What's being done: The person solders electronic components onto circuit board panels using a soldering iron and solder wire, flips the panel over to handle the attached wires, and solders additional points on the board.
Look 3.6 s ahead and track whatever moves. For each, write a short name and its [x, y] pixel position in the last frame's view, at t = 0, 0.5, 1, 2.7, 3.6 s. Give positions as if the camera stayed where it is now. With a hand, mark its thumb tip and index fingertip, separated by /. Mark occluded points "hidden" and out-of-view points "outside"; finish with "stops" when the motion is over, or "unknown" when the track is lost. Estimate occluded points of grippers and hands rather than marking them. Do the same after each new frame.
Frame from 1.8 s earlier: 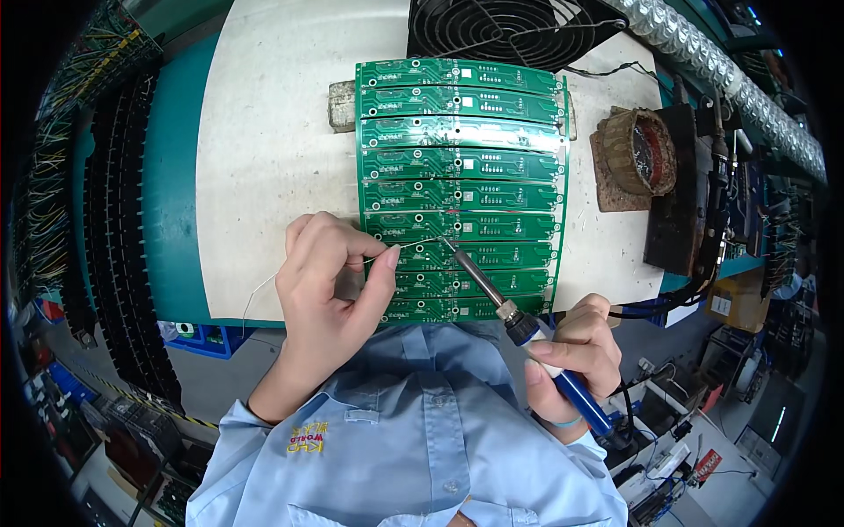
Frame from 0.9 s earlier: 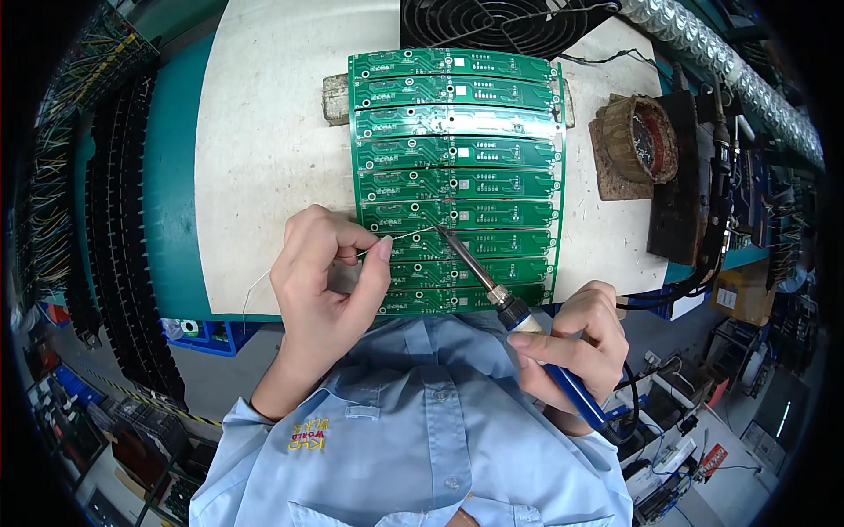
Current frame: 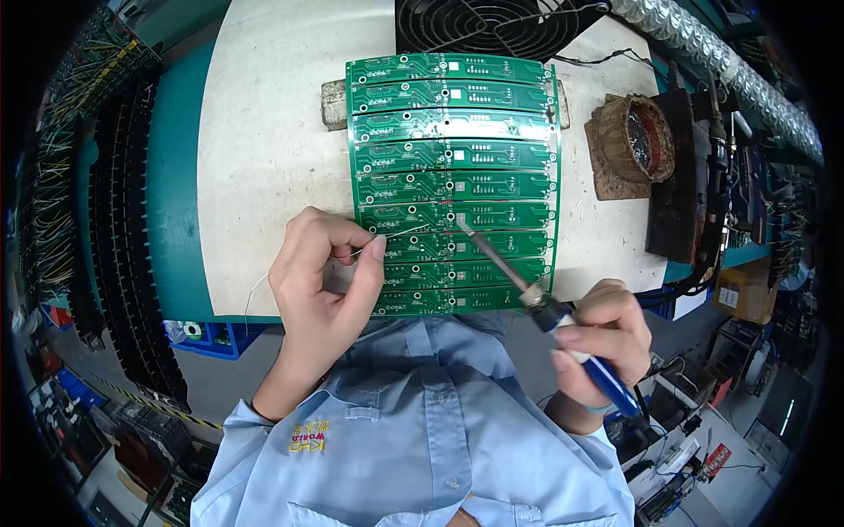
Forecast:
blue-handled soldering iron: [551, 318] [549, 343] [505, 339] [540, 353] [516, 305]
thin silver solder wire: [360, 250] [368, 256] [372, 258] hidden [379, 229]
left hand: [375, 248]/[368, 248] [386, 252]/[379, 253] [392, 255]/[386, 254] unknown
right hand: [542, 345]/[549, 331] [558, 360]/[569, 344] [499, 358]/[505, 344] [531, 379]/[549, 361] [507, 341]/[515, 330]

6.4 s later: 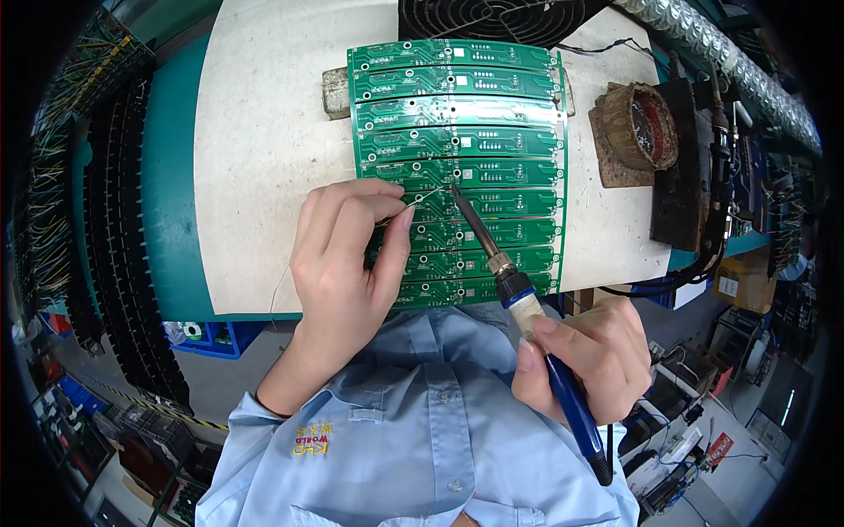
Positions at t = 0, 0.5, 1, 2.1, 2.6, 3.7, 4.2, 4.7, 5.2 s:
blue-handled soldering iron: [524, 306] [515, 302] [509, 302] [672, 246] [609, 245] [550, 314] [552, 307] [664, 226] [564, 317]
thin silver solder wire: [386, 219] [387, 218] [390, 217] [348, 206] hidden hidden hidden hidden hidden
green circuit board panel: [459, 173] [459, 173] [459, 173] [459, 173] [470, 189] stops
left hand: [399, 219]/[401, 211] [400, 218]/[402, 209] [400, 216]/[402, 208] [359, 213]/[352, 209] [379, 195]/[384, 175] [417, 200]/[427, 169] stops
right hand: [515, 334]/[531, 324] [507, 328]/[521, 321] [501, 331]/[516, 320] [670, 282]/[679, 268] [588, 294]/[607, 257] [543, 340]/[547, 331] [547, 333]/[553, 324] [645, 268]/[670, 245] [560, 342]/[570, 329]

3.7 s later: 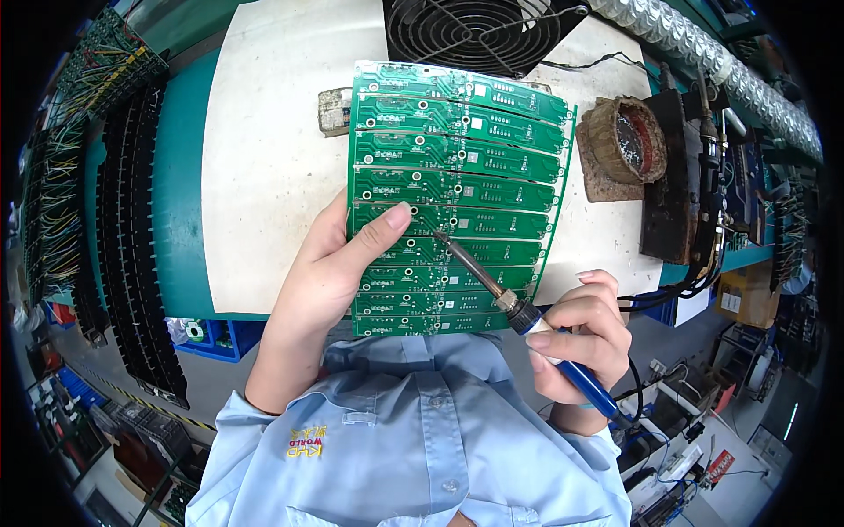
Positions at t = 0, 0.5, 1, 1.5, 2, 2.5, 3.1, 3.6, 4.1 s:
blue-handled soldering iron: [530, 325] [533, 318] [651, 239] [542, 328] [542, 318] [544, 308] [662, 259] [586, 344] [504, 348]
left hand: [402, 213]/[415, 184] [400, 215]/[416, 186] [402, 213]/[417, 188] [402, 213]/[417, 188] [401, 215]/[417, 189] [401, 217]/[413, 190] [399, 218]/[412, 188] [386, 219]/[401, 185] [389, 218]/[397, 185]
right hand: [524, 351]/[526, 342] [528, 344]/[532, 335] [630, 282]/[657, 259] [539, 352]/[547, 339] [535, 342]/[543, 328] [540, 338]/[548, 320] [640, 302]/[669, 270] [580, 376]/[611, 348] [495, 367]/[511, 349]

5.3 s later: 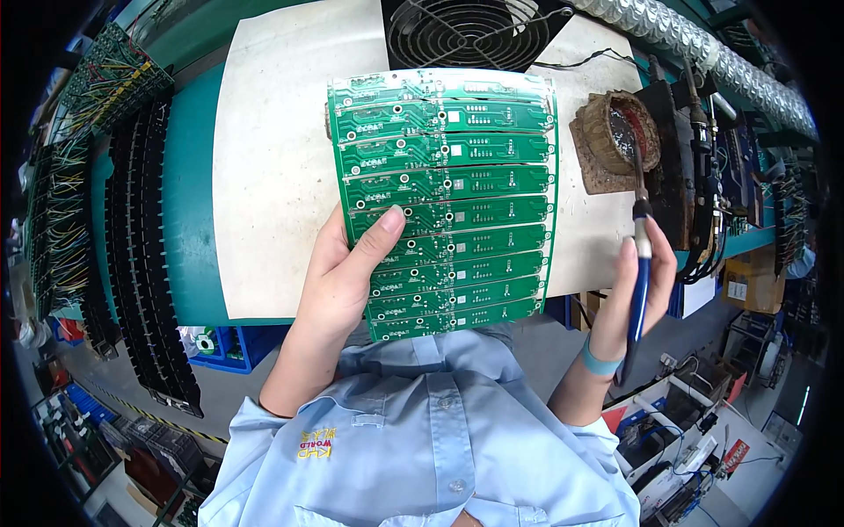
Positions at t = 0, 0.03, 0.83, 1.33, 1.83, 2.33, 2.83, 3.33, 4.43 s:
blue-handled soldering iron: [642, 221] [647, 234] [628, 221] [516, 269] [540, 285] [524, 265] [524, 254] [525, 265] [516, 285]
thin silver solder wire: hidden hidden hidden [446, 330] [356, 246] [358, 246] [366, 243] [366, 246] [356, 246]
left hand: [393, 217]/[402, 188] [393, 218]/[402, 188] [320, 250]/[297, 208] [443, 331]/[442, 330] [365, 250]/[360, 246] [368, 249]/[363, 247] [374, 247]/[370, 242] [375, 249]/[371, 243] [363, 250]/[358, 252]
right hand: [633, 259]/[642, 248] [637, 273]/[644, 260] [611, 260]/[633, 240] [462, 330]/[498, 305] [540, 326]/[559, 289] [539, 304]/[531, 273] [536, 295]/[527, 257] [536, 310]/[525, 277] [528, 325]/[525, 296]

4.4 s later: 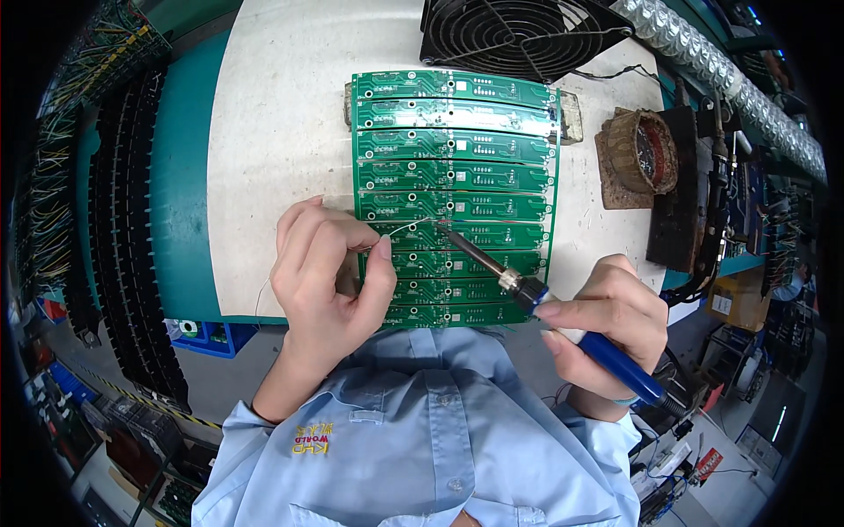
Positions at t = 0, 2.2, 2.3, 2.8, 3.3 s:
blue-handled soldering iron: [539, 300] [536, 287] [536, 288] [543, 297] [671, 238]
thin silver solder wire: [372, 244] [375, 243] [374, 244] [369, 241] [358, 231]
left hand: [378, 249]/[374, 251] [382, 247]/[377, 249] [381, 246]/[377, 249] [372, 247]/[369, 249] [366, 237]/[361, 238]
right hand: [546, 340]/[550, 313] [529, 313]/[532, 294] [528, 314]/[531, 295] [538, 322]/[548, 305] [638, 262]/[654, 239]

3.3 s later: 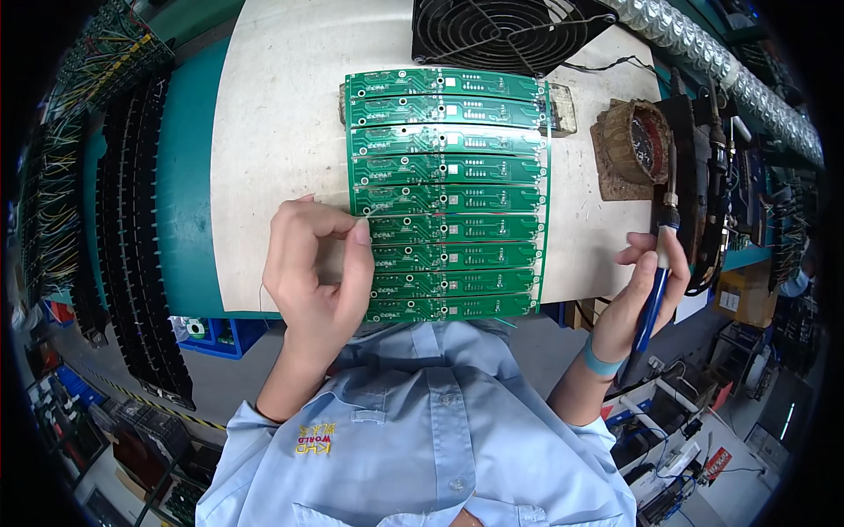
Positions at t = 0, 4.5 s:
blue-handled soldering iron: [670, 227] [801, 295]
right hand: [637, 252]/[652, 229] [736, 407]/[778, 359]

